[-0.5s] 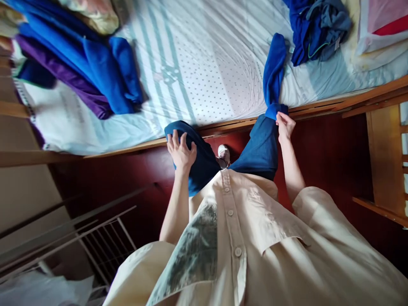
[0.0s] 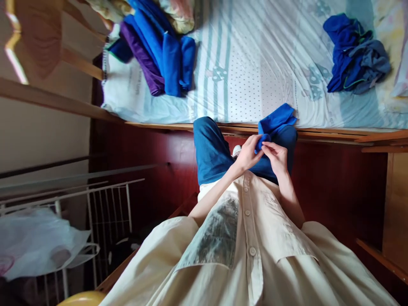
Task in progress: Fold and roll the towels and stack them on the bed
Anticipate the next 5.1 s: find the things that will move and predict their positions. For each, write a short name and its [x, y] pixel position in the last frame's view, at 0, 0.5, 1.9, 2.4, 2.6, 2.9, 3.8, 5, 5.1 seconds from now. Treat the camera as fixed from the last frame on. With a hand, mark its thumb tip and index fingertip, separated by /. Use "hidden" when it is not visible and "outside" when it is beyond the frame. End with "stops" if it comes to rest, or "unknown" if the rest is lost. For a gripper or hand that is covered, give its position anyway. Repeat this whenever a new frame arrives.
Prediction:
blue towel: [275, 123] [270, 124] [222, 151] [223, 133] [221, 122] [238, 135] [255, 47] [256, 102] [256, 102]
left hand: [263, 147]/[264, 135] [261, 146]/[271, 137] [124, 141]/[141, 134] unknown
right hand: [261, 146]/[259, 143] [270, 146]/[270, 148] [325, 167]/[328, 170] [366, 139]/[365, 135] [370, 139]/[366, 133] [372, 145]/[369, 148] [373, 73]/[370, 66] [265, 105]/[266, 92] [248, 101]/[250, 88]

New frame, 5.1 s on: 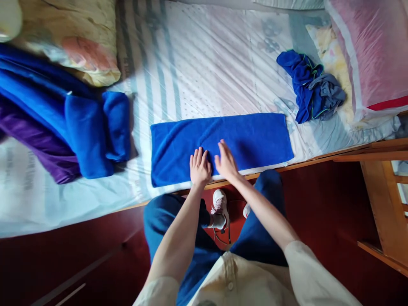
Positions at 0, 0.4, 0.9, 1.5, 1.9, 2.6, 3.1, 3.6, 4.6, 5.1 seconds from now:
left hand: [207, 160]/[207, 149] [208, 163]/[204, 149] [208, 164]/[204, 150] [206, 164]/[204, 151] [204, 163]/[203, 150] [167, 154]/[151, 149] [247, 146]/[246, 135] [176, 133]/[161, 125] [222, 156]/[222, 144] [221, 156]/[222, 143]
right hand: [217, 154]/[215, 139] [218, 158]/[208, 147] [272, 152]/[270, 141] [275, 145]/[279, 136] stops

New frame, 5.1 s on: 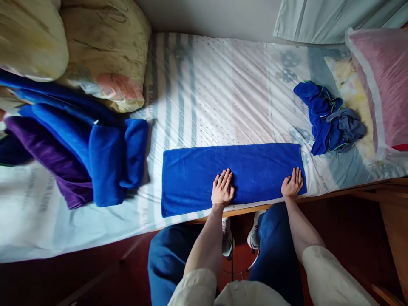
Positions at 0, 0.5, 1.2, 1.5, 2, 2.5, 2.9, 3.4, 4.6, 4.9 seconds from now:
left hand: [231, 185]/[232, 171] [231, 184]/[233, 171] [231, 184]/[231, 170] [231, 185]/[231, 170] [231, 185]/[232, 170] [231, 185]/[231, 170] [229, 184]/[230, 170] [227, 185]/[228, 170] [193, 167]/[181, 159] [181, 161]/[170, 152]
right hand: [289, 176]/[292, 167] [258, 170]/[260, 159] [270, 157]/[268, 146] [282, 151]/[282, 141] [291, 146]/[294, 138] [294, 173]/[296, 162] stops

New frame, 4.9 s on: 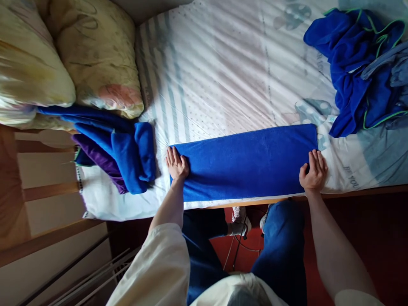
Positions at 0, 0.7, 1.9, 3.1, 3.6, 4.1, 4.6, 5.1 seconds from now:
blue towel: [241, 166] [241, 166] [241, 166] [241, 166] [239, 164] [237, 166] [237, 165] [233, 170]
left hand: [181, 156]/[173, 148] [177, 153]/[171, 141] [183, 180]/[177, 168] [232, 167]/[239, 159] [234, 142]/[240, 133] [235, 137]/[237, 134] [232, 130]/[233, 127] [211, 134]/[214, 132]
right hand: [305, 165]/[308, 151] [307, 163]/[310, 149] [306, 163]/[309, 149] [235, 195]/[239, 193] [237, 199]/[238, 199] [238, 196]/[235, 196] [240, 199]/[241, 200] [238, 218]/[241, 217]

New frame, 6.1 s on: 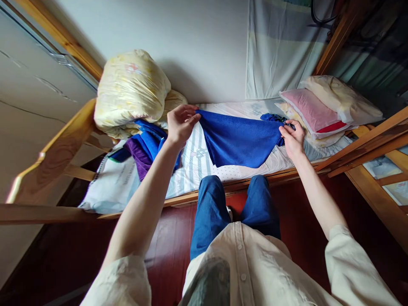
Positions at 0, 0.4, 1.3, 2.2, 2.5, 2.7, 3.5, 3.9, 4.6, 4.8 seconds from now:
blue towel: [239, 139] [237, 148] [228, 138] [233, 156] [233, 158] [232, 161] [231, 164] stops
left hand: [204, 113]/[197, 111] [198, 126]/[193, 122] [202, 118]/[197, 120] [217, 174]/[214, 173] [214, 179]/[213, 178] [216, 180]/[211, 179] [214, 152]/[211, 153] [213, 147]/[212, 148] stops
right hand: [276, 127]/[282, 122] [278, 134]/[282, 132] [252, 124]/[256, 122] [251, 169]/[252, 167] [253, 172]/[254, 170] [252, 175]/[254, 172] [244, 153]/[247, 151] [241, 145]/[242, 144] stops

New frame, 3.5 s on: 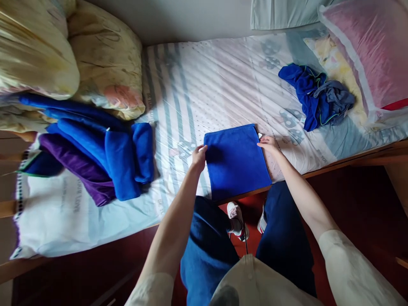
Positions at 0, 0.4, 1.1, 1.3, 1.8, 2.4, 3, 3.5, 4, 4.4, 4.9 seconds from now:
left hand: [208, 144]/[205, 145] [205, 134]/[204, 134] [204, 132]/[202, 133] [207, 136]/[205, 134] [207, 130]/[202, 123] [229, 150]/[223, 140] [230, 177]/[224, 167] [217, 198]/[211, 184] [214, 195]/[214, 186] [215, 193]/[215, 183] [213, 198]/[216, 191]
right hand: [255, 144]/[261, 141] [251, 128]/[252, 127] [252, 122]/[253, 122] [251, 125]/[252, 123] [240, 127]/[240, 118] [233, 153]/[230, 139] [240, 178]/[236, 167] [276, 177]/[269, 169] [273, 178]/[267, 171] [270, 180]/[264, 174] [270, 180]/[265, 180]

